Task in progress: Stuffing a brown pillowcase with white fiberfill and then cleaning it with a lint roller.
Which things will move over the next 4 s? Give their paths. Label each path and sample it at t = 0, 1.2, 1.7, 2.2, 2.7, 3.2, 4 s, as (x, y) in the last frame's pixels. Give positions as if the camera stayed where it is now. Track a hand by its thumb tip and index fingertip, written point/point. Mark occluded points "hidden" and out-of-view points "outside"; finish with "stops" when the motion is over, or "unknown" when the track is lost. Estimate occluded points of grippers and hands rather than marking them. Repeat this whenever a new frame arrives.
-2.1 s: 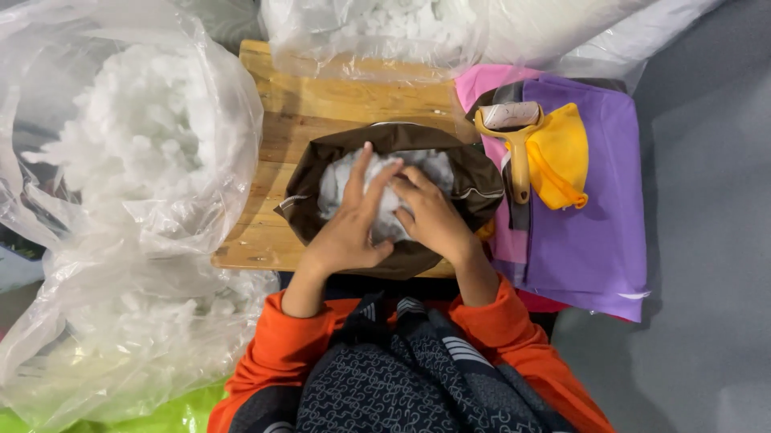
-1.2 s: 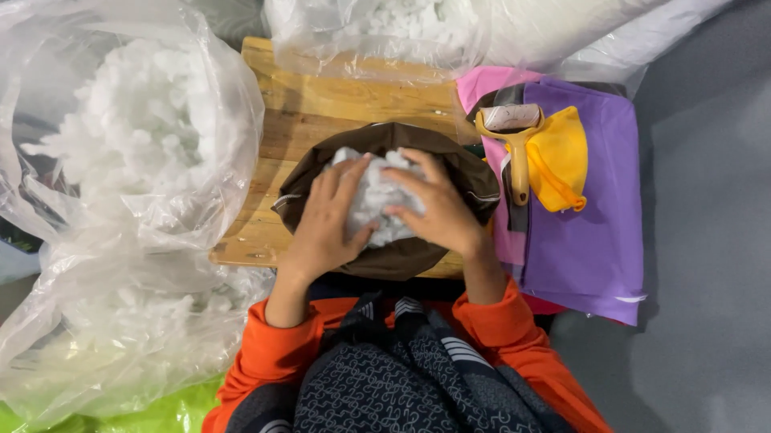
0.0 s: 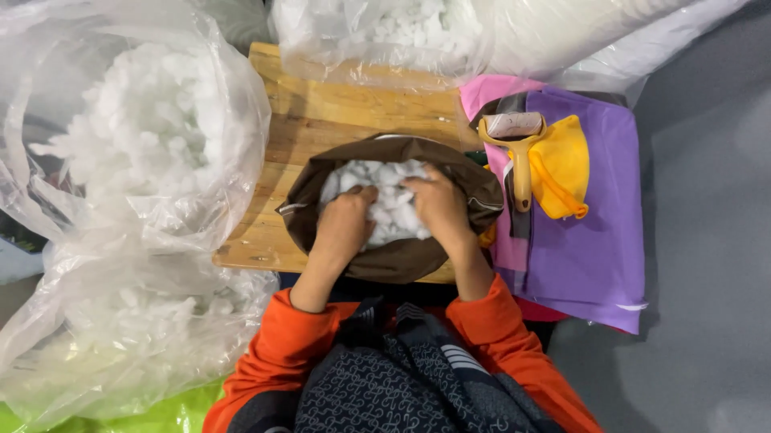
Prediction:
brown pillowcase: (390, 207) (390, 207) (390, 207) (390, 207) (396, 194) (399, 193) (402, 190)
left hand: (369, 226)/(375, 200) (349, 224)/(376, 169) (383, 218)/(385, 187) (349, 196)/(340, 164) (293, 190)/(296, 197) (238, 165)/(236, 135) (274, 186)/(263, 153)
right hand: (418, 188)/(403, 185) (379, 226)/(369, 202) (389, 212)/(383, 194) (476, 173)/(478, 154) (474, 166)/(494, 161) (534, 172)/(529, 144) (575, 167)/(546, 143)

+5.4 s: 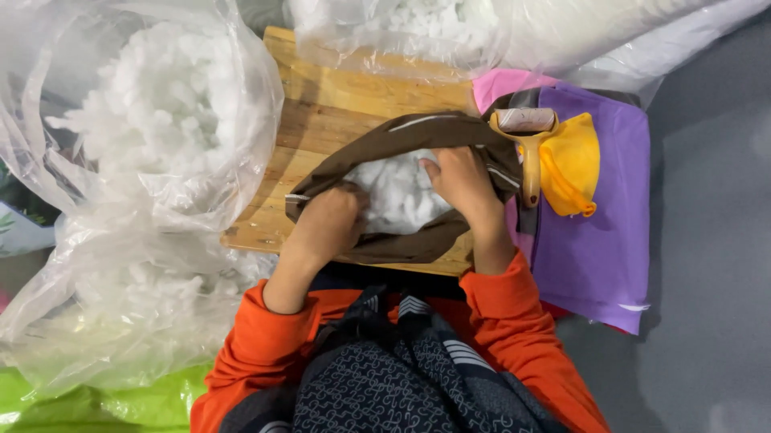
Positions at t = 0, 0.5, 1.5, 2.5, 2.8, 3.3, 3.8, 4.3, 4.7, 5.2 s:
large clump of white fiberfill: hidden hidden hidden (141, 63) (93, 51) (149, 54) (165, 69) (174, 67) (224, 66) (467, 165)
left hand: (360, 222)/(356, 212) (378, 201)/(379, 182) (254, 188)/(216, 163) (258, 185)/(220, 160) (256, 181)/(217, 160) (253, 184)/(209, 166) (166, 109)/(132, 79) (139, 106)/(145, 98) (139, 106)/(123, 76) (271, 169)/(189, 84)
right hand: (414, 155)/(428, 155) (446, 193)/(439, 177) (208, 175)/(173, 142) (163, 111)/(151, 94) (121, 92)/(114, 73) (174, 105)/(145, 68) (175, 119)/(162, 100) (166, 112)/(163, 81) (213, 112)/(206, 64) (425, 222)/(438, 188)

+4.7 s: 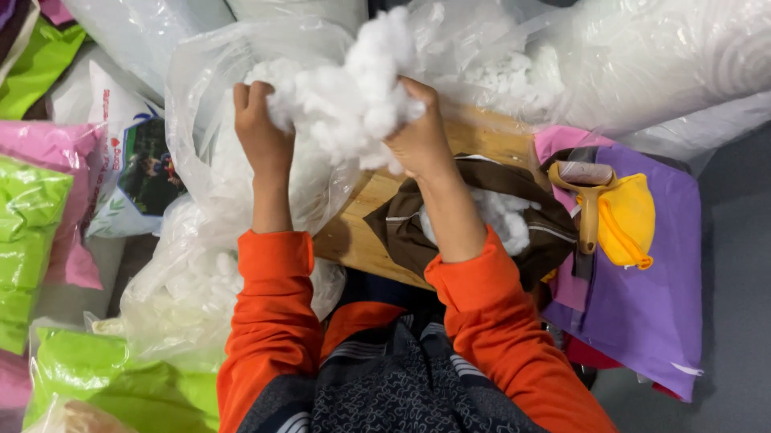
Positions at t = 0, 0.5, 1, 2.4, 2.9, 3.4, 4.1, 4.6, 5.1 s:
large clump of white fiberfill: (355, 99) (554, 200) (497, 247) (468, 210) (471, 220) (465, 222) (462, 211) (401, 214) (409, 201)
small tuft of white fiberfill: hidden hidden (583, 186) (586, 204) hidden hidden hidden hidden hidden
left hand: (271, 122)/(271, 98) (392, 182)/(353, 108) (491, 257)/(495, 227) (472, 217)/(460, 193) (488, 232)/(482, 187) (487, 221)/(479, 214) (487, 227)/(475, 207) (469, 224)/(456, 214) (464, 209)/(453, 202)
right hand: (348, 133)/(355, 95) (509, 246)/(524, 218) (529, 264)/(500, 241) (565, 235)/(570, 210) (479, 236)/(477, 209) (485, 222)/(475, 212) (504, 241)/(522, 196) (532, 211)/(528, 211) (509, 213)/(515, 176)

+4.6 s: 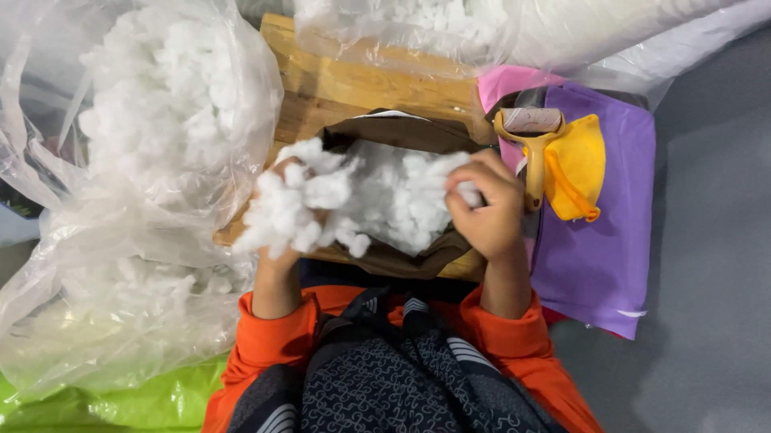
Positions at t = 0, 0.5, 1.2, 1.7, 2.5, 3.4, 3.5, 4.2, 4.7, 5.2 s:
brown pillowcase: (398, 195) (398, 195) (398, 195) (398, 195) (398, 195) (398, 195) (398, 195) (398, 195) (400, 194) (422, 196)
large clump of white fiberfill: (304, 202) (319, 182) (334, 194) (409, 215) (400, 207) (379, 193) (386, 213) (407, 194) hidden hidden
left hand: (384, 206)/(373, 194) (384, 185)/(373, 176) (397, 185)/(387, 176) (396, 208)/(403, 189) (401, 201)/(424, 168) (394, 197)/(399, 141) (405, 203)/(428, 168) (370, 225)/(398, 191) (313, 172)/(307, 153) (267, 180)/(285, 120)
right hand: (454, 186)/(446, 188) (419, 197)/(418, 153) (402, 242)/(385, 223) (409, 226)/(413, 225) (416, 202)/(415, 203) (393, 239)/(397, 211) (409, 224)/(399, 219) (430, 213)/(427, 182) (511, 182)/(499, 188) (583, 187)/(574, 151)

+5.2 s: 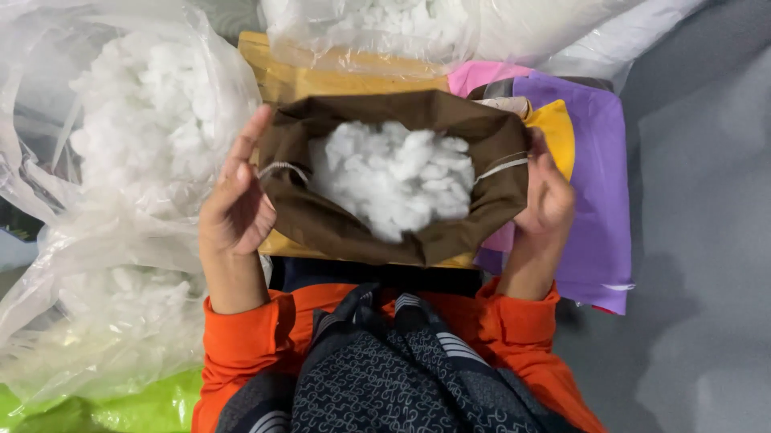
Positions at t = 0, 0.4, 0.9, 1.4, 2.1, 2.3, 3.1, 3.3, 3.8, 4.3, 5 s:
brown pillowcase: (393, 176) (412, 166) (390, 173) (379, 175) (371, 176) (366, 179) (393, 182) (389, 184) stops
left hand: (244, 168)/(260, 115) (249, 164)/(240, 124) (252, 157)/(278, 154) (287, 158)/(279, 139) (333, 163)/(327, 158) (386, 193)/(379, 180) (356, 207)/(363, 184) (358, 193)/(358, 181) (365, 201)/(368, 180) (368, 175)/(378, 129) (286, 170)/(257, 145)
right hand: (544, 156)/(532, 124) (605, 156)/(576, 122) (522, 152)/(509, 131) (469, 152)/(495, 125) (518, 143)/(527, 130) (400, 186)/(385, 166) (415, 162)/(418, 149) (387, 210)/(377, 179) (400, 193)/(395, 161) (420, 191)/(410, 172) (441, 160)/(446, 142)

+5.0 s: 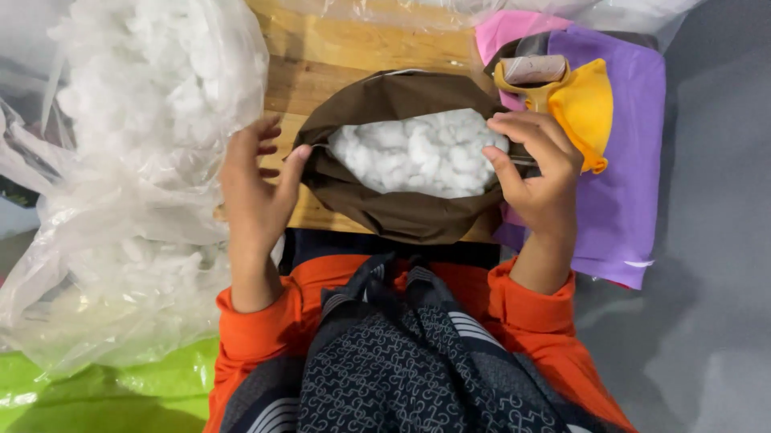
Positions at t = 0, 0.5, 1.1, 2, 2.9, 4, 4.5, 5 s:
handful of white fiberfill: hidden hidden (203, 79) (254, 185) (368, 154) (356, 147) (424, 168) (357, 167)
left hand: (308, 149)/(276, 119) (214, 154)/(167, 127) (118, 163)/(93, 152) (241, 186)/(234, 127) (411, 140)/(391, 113) (400, 154)/(382, 116) (438, 190)/(444, 115) (389, 154)/(363, 158)
right hand: (482, 142)/(489, 122) (254, 221)/(244, 204) (187, 134)/(173, 109) (257, 208)/(282, 181) (483, 159)/(467, 163) (423, 179)/(422, 168) (427, 167)/(434, 171) (496, 142)/(498, 152)

